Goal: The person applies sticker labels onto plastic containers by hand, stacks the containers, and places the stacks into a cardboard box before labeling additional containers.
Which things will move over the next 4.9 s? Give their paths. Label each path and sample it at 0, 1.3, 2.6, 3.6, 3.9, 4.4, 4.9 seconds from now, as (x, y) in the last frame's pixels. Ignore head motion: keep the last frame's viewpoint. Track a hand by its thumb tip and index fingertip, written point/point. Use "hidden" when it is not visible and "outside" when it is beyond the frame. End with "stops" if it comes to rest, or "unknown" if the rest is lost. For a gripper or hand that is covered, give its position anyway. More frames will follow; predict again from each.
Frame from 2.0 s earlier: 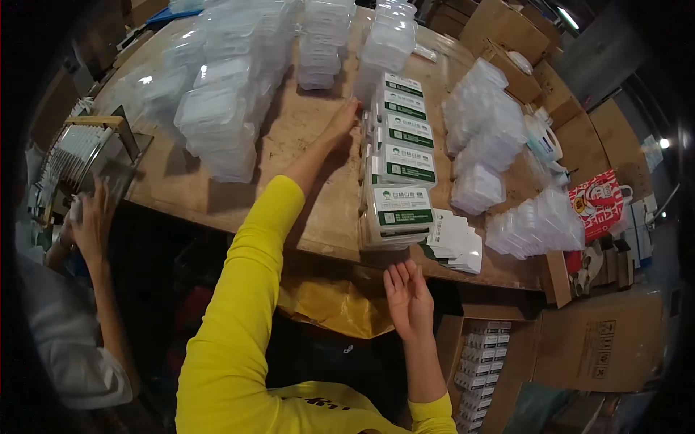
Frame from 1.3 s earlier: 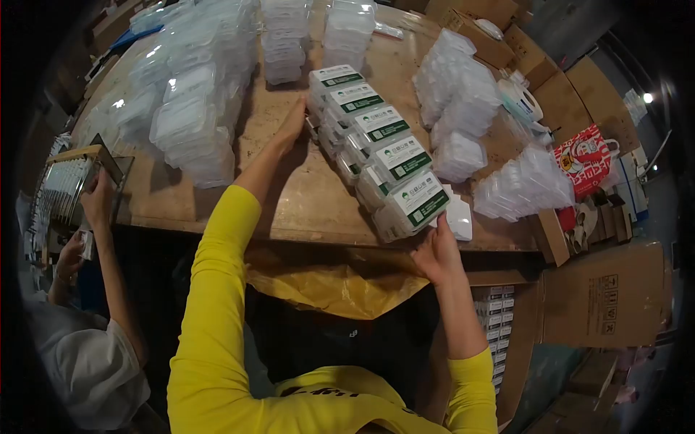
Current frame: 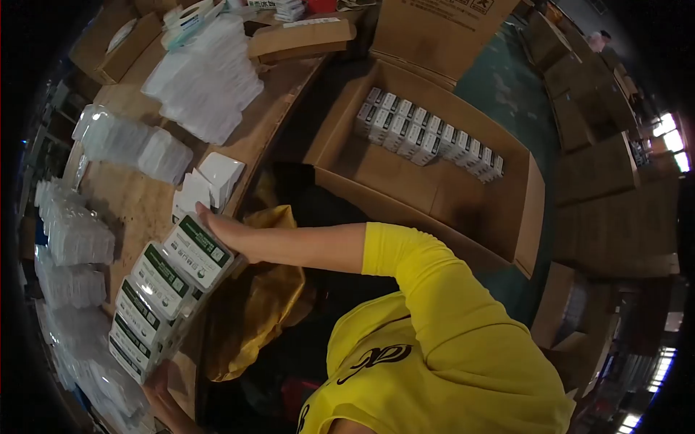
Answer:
batch of stacked labeled containers: (165, 298) (447, 189) (460, 173) (462, 153) stops
left hand: (136, 351)/(140, 342) (407, 174)/(418, 179) (415, 168)/(426, 169) (380, 142)/(392, 148) (350, 156)/(369, 150) (281, 258)/(298, 239) (247, 359)/(252, 342)
right hand: (195, 203)/(199, 224) (495, 210)/(487, 206) (487, 193)/(478, 191) (487, 192)/(480, 183) (482, 176)/(471, 171) (389, 168)/(378, 170) (203, 285)/(195, 282)

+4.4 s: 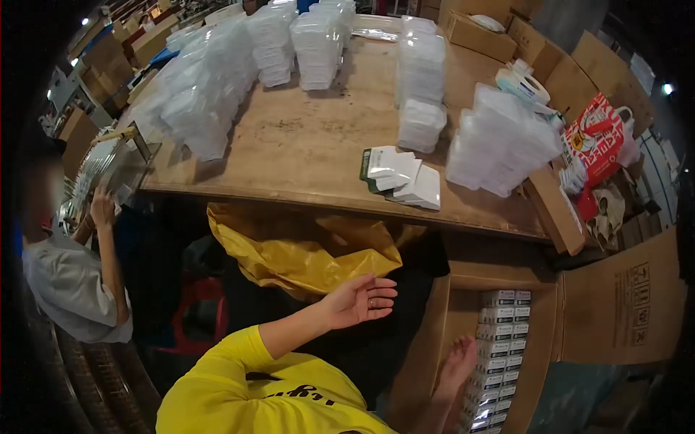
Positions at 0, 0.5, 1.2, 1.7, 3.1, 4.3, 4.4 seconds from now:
left hand: (369, 272)/(392, 284) (252, 252)/(270, 255) (264, 275)/(277, 272) (254, 243)/(266, 239) (320, 91)/(314, 86) (320, 104)/(307, 86) (320, 114)/(305, 92)
right hand: (474, 342)/(467, 333) (322, 198)/(323, 188) (378, 179)/(374, 168) (370, 186)/(373, 171) (347, 48)/(339, 49) (348, 39)/(339, 46) (347, 41)/(338, 48)

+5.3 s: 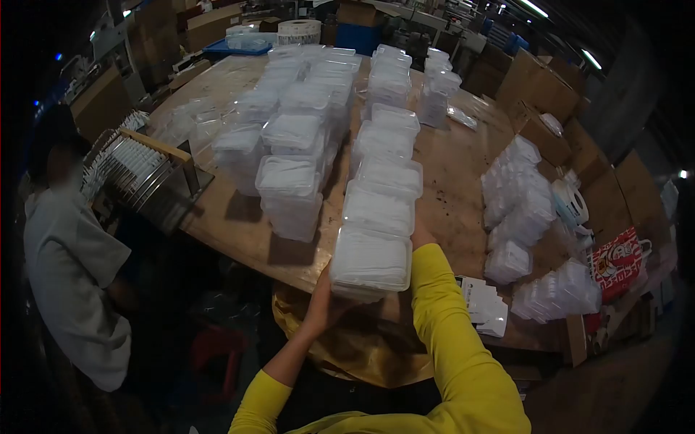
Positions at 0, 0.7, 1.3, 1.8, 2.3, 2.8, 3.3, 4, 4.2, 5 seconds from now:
batch of stacked clear containers: (378, 212) (367, 215) (365, 266) stops
green and white sticker label: hidden hidden (472, 306) (409, 361) (384, 369) (410, 345) (426, 353) (405, 392) (404, 390) (428, 308)
clear plastic container: hidden (364, 231) (363, 228) (363, 228) (363, 228) (363, 228) (366, 235) (404, 372) (403, 372) (421, 296)
white backing paper: hidden hidden hidden hidden (368, 339) (373, 325) hidden hidden hidden hidden
left hand: (358, 305)/(346, 263) (353, 281)/(339, 253) (377, 339)/(372, 321) (394, 352)/(399, 349) (390, 354)/(390, 350) (348, 330)/(349, 327) (350, 253)/(345, 214) (394, 389)/(386, 342) (393, 389)/(383, 340) (409, 303)/(411, 288)
right hand: (398, 184)/(388, 184) (422, 237)/(415, 233) (463, 309)/(461, 300) (419, 347)/(415, 336) (398, 358)/(400, 350) (435, 331)/(429, 331) (446, 338)/(437, 339) (421, 382)/(407, 377) (420, 381)/(406, 376) (460, 311)/(466, 294)

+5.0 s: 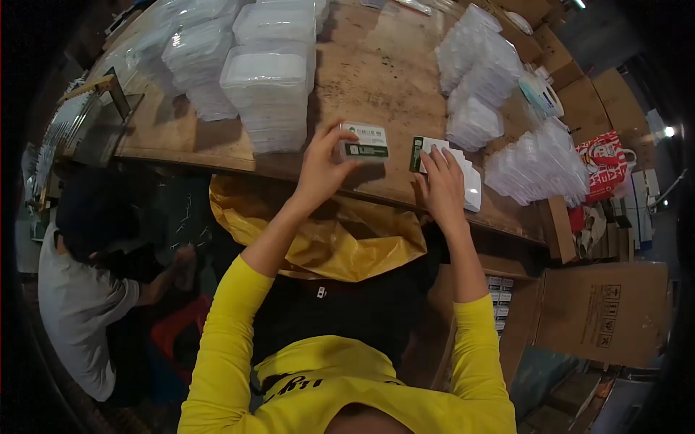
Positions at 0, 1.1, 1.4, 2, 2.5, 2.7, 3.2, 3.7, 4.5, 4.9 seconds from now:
green and white sticker label: (365, 141) (344, 124) (344, 124) (344, 124) (344, 124) (344, 124) (344, 124) (344, 124) hidden hidden
clear plastic container: (363, 144) (352, 132) stops
green and white sticker label: (428, 154) (369, 201) (350, 196) (385, 191) (387, 177) (344, 205) (345, 213) (329, 193) (361, 109) (361, 109)
clear plastic container: (264, 68) (264, 68) (264, 68) (264, 68) (288, 138) (336, 204) (337, 214) (328, 194) (359, 116) (359, 116)
green and white sticker label: hidden hidden hidden hidden hidden hidden hidden hidden (427, 158) (375, 181)
white backing paper: hidden hidden (332, 192) (340, 228) hidden hidden hidden hidden hidden hidden
left hand: (354, 162)/(352, 141) (361, 208)/(366, 206) (364, 215)/(363, 208) (246, 126)/(225, 94) (280, 175)/(254, 116) (328, 241)/(307, 168) (333, 259)/(299, 173) (325, 227)/(316, 199) (375, 190)/(379, 183) (355, 205)/(363, 205)
right hand: (421, 175)/(426, 153) (378, 214)/(375, 195) (375, 213)/(375, 204) (407, 195)/(405, 183) (417, 212)/(410, 193) (376, 240)/(344, 225) (374, 245)/(346, 230) (363, 240)/(346, 200) (426, 175)/(424, 166) (390, 203)/(380, 187)

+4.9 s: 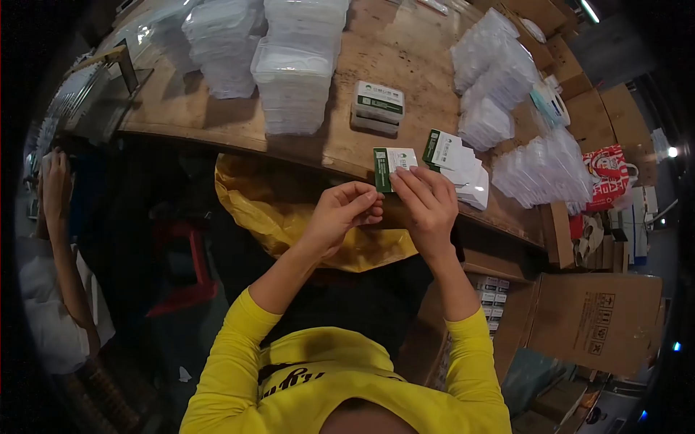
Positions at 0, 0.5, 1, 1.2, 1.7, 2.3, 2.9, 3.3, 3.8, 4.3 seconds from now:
green and white sticker label: (394, 169) (354, 177) (381, 168) (378, 177) (373, 177) (352, 195) (346, 181) (401, 90) (390, 87) (390, 87)
clear plastic container: (293, 60) (293, 60) (293, 60) (293, 60) (321, 144) (345, 195) (345, 180) (399, 93) (387, 92) (387, 92)
green and white sticker label: hidden hidden hidden hidden hidden hidden hidden (443, 148) (430, 150) (379, 167)
white backing paper: hidden (345, 171) (323, 208) hidden hidden hidden hidden hidden hidden hidden
left hand: (371, 193)/(377, 193) (370, 206)/(371, 199) (295, 187)/(293, 179) (279, 88)/(259, 60) (319, 179)/(296, 118) (346, 234)/(309, 143) (343, 214)/(335, 183) (393, 112)/(389, 86) (393, 171)/(395, 163) (362, 191)/(368, 187)
right hand: (405, 193)/(398, 177) (381, 207)/(382, 196) (418, 177)/(414, 170) (409, 183)/(404, 181) (401, 210)/(383, 188) (374, 224)/(350, 207) (370, 232)/(362, 184) (442, 169)/(444, 150) (443, 172)/(439, 155) (398, 193)/(392, 173)

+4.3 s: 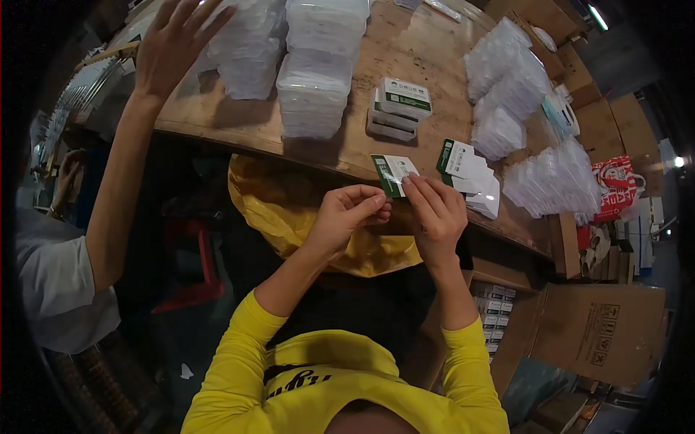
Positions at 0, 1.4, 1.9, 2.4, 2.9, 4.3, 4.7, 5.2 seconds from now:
green and white sticker label: (395, 175) (409, 184) (373, 201) (374, 206) (373, 205) (351, 223) (400, 146) (415, 82)
clear plastic container: (314, 77) (315, 79) (368, 199) (366, 204) (366, 203) (349, 224) (398, 146) (413, 87)
left hand: (378, 198)/(384, 194) (303, 94)/(294, 58) (359, 239)/(343, 161) (360, 249)/(333, 162) (360, 247)/(333, 166) (353, 250)/(342, 191) (390, 173)/(384, 126) (399, 111)/(399, 77)
right hand: (414, 201)/(408, 180) (424, 196)/(418, 196) (395, 232)/(374, 215) (391, 236)/(372, 219) (389, 233)/(371, 216) (356, 207)/(359, 199) (420, 205)/(419, 200) (450, 182)/(451, 167)

